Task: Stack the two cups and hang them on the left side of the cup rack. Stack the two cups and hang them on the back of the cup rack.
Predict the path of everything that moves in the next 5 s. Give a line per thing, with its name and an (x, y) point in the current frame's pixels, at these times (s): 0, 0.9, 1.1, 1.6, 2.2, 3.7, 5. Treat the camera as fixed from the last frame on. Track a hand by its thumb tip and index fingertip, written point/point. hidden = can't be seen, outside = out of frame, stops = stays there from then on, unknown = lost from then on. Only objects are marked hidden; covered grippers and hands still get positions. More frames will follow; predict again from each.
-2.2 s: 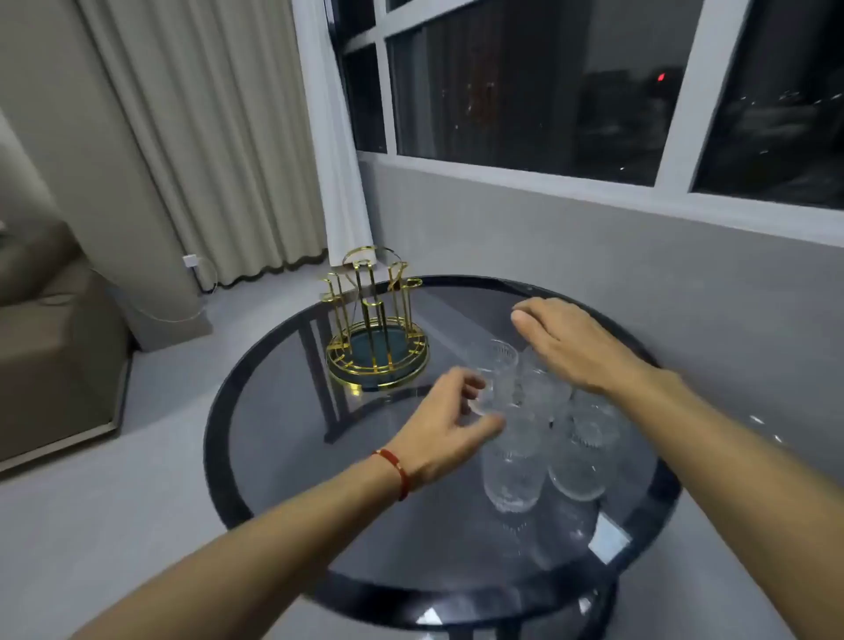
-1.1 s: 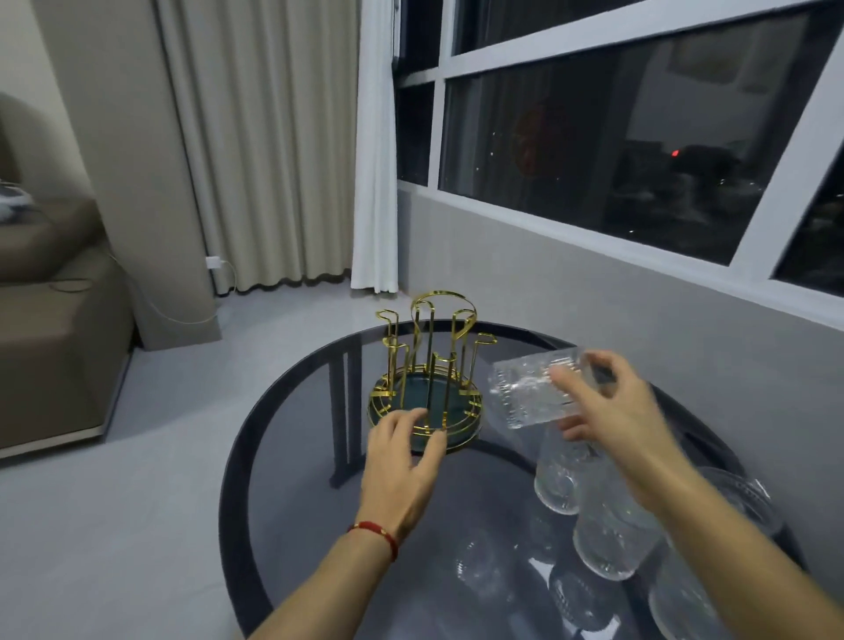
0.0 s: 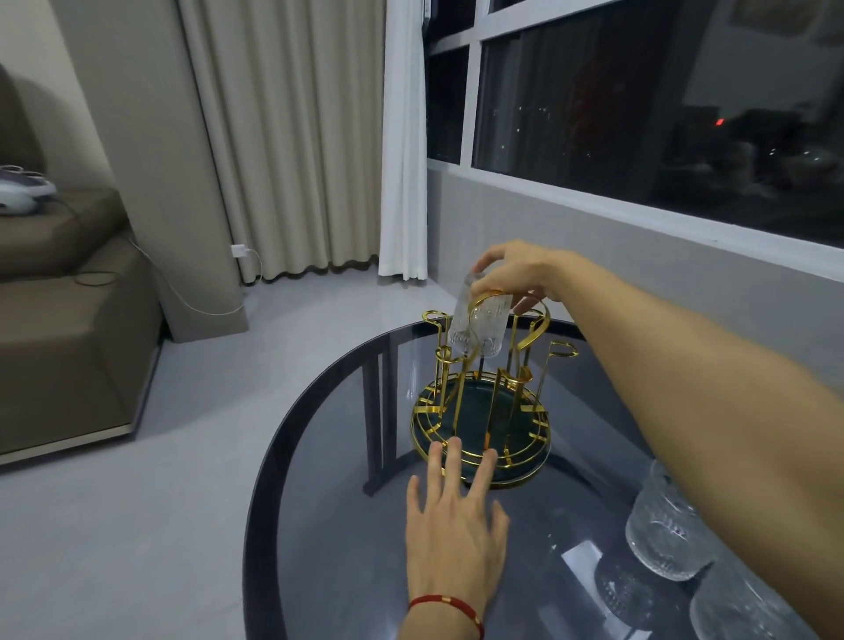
clear textured glass cup: (670, 528) (670, 528) (670, 528) (678, 512) (594, 536) (437, 320) (437, 345)
left hand: (499, 491)/(488, 435) (494, 502)/(492, 445) (515, 514)/(500, 451) (703, 558)/(638, 444) (642, 568)/(575, 465) (505, 501)/(474, 443) (501, 509)/(475, 452)
right hand: (469, 297)/(472, 277) (571, 316)/(554, 313) (728, 437)/(691, 422) outside (835, 611)/(794, 582) (417, 297)/(433, 256) (593, 532)/(568, 498)

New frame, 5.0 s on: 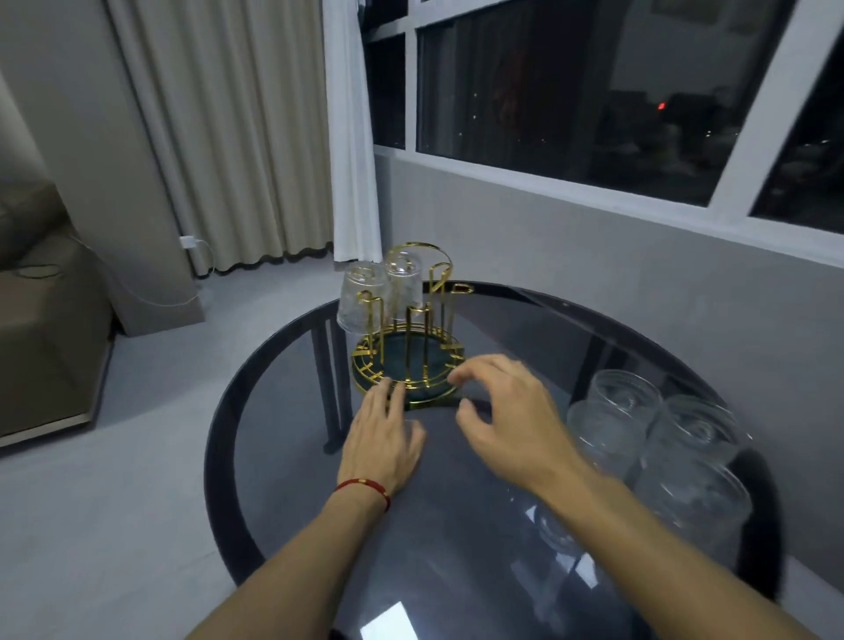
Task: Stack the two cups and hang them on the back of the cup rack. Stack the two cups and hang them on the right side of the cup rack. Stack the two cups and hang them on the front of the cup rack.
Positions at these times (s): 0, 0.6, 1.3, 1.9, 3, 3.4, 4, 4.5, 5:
clear textured glass cup: (692, 508) (692, 508) (673, 539) (456, 380) (459, 265) (450, 267) (445, 287) stops
left hand: (418, 418)/(399, 379) (680, 549)/(655, 482) (720, 590)/(657, 457) (457, 412)/(432, 336) (439, 424)/(417, 373) (440, 424)/(420, 373) (438, 425)/(418, 375) (470, 446)/(470, 385) (641, 479)/(570, 387)
right hand: (464, 403)/(449, 384) (762, 450)/(743, 442) (719, 503)/(696, 517) (500, 359)/(463, 369) (459, 252)/(466, 225) (452, 264)/(447, 233) (487, 277)/(464, 238) (636, 366)/(623, 319) (680, 434)/(673, 394)

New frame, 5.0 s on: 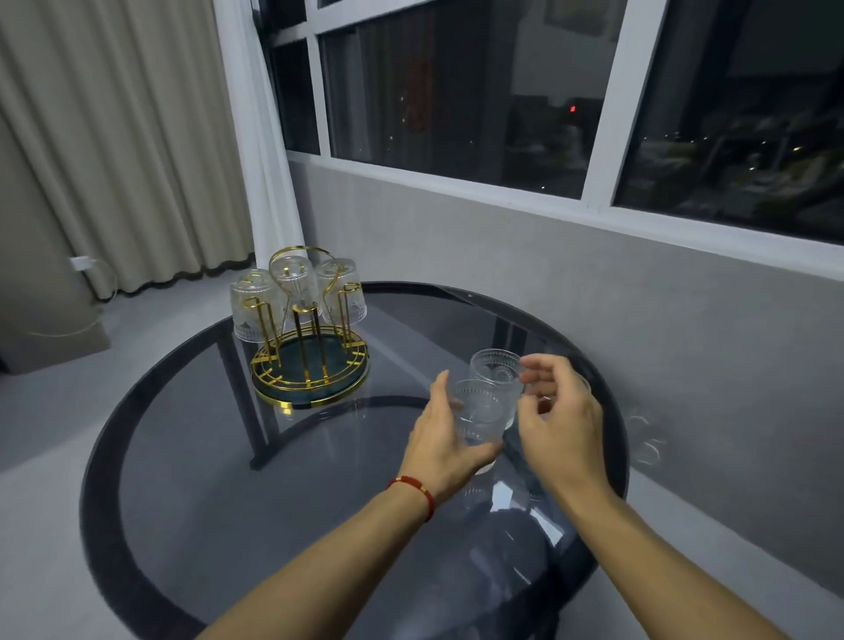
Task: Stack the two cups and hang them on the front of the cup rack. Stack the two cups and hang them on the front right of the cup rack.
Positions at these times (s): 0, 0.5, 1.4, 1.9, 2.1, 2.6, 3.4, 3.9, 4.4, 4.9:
clear textured glass cup: (476, 420) (385, 423) (252, 276) (257, 323) (259, 338) (261, 329) stops
clear textured glass cup: (543, 405) (543, 405) (543, 405) (543, 405) (543, 405) (543, 405) (555, 408) (485, 404) (384, 348) (356, 282)
left hand: (506, 442)/(450, 369) (408, 423)/(368, 382) (339, 432)/(324, 386) (331, 433)/(318, 385) (330, 431)/(319, 383) (334, 437)/(324, 385) (443, 451)/(448, 377) (493, 416)/(448, 342) (339, 378)/(339, 363) (338, 415)/(329, 393)
right hand: (532, 398)/(521, 364) (446, 402)/(429, 402) (238, 264)/(272, 217) (241, 302)/(264, 268) (239, 314)/(259, 288) (301, 339)/(314, 299) (527, 432)/(573, 392) (462, 451)/(484, 371) (394, 339)/(418, 318) (350, 266)/(374, 233)

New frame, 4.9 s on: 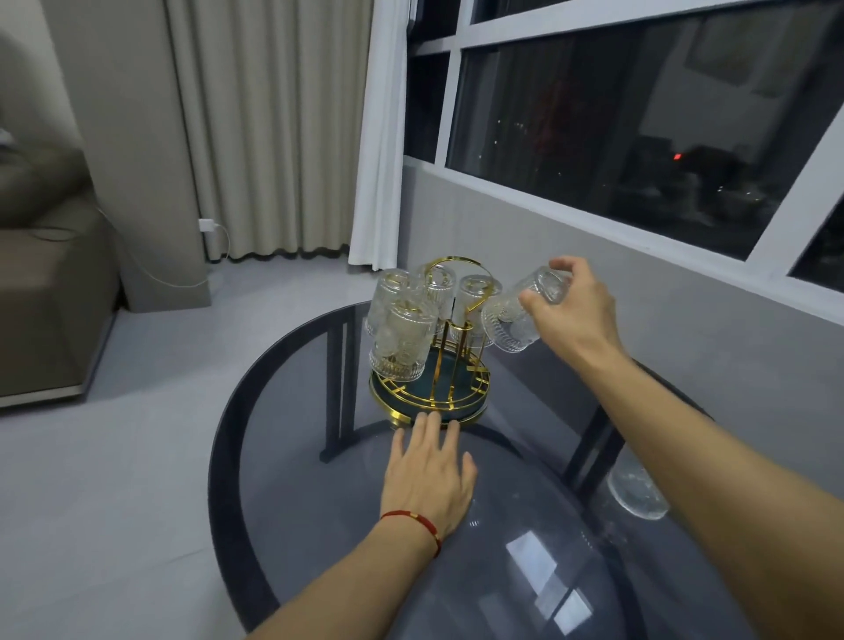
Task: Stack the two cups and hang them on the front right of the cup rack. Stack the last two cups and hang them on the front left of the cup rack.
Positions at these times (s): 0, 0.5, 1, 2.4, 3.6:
clear textured glass cup: (525, 310) (493, 342) (500, 341) (500, 341) hidden
clear textured glass cup: (641, 483) (641, 483) (641, 483) (523, 443) (449, 359)
left hand: (466, 447)/(453, 418) (462, 450)/(451, 422) (464, 449)/(452, 418) (522, 428)/(483, 403) (451, 460)/(429, 403)
right hand: (523, 291)/(552, 260) (479, 323)/(492, 291) (543, 403)/(530, 365) (553, 452)/(533, 439) (437, 325)/(445, 301)

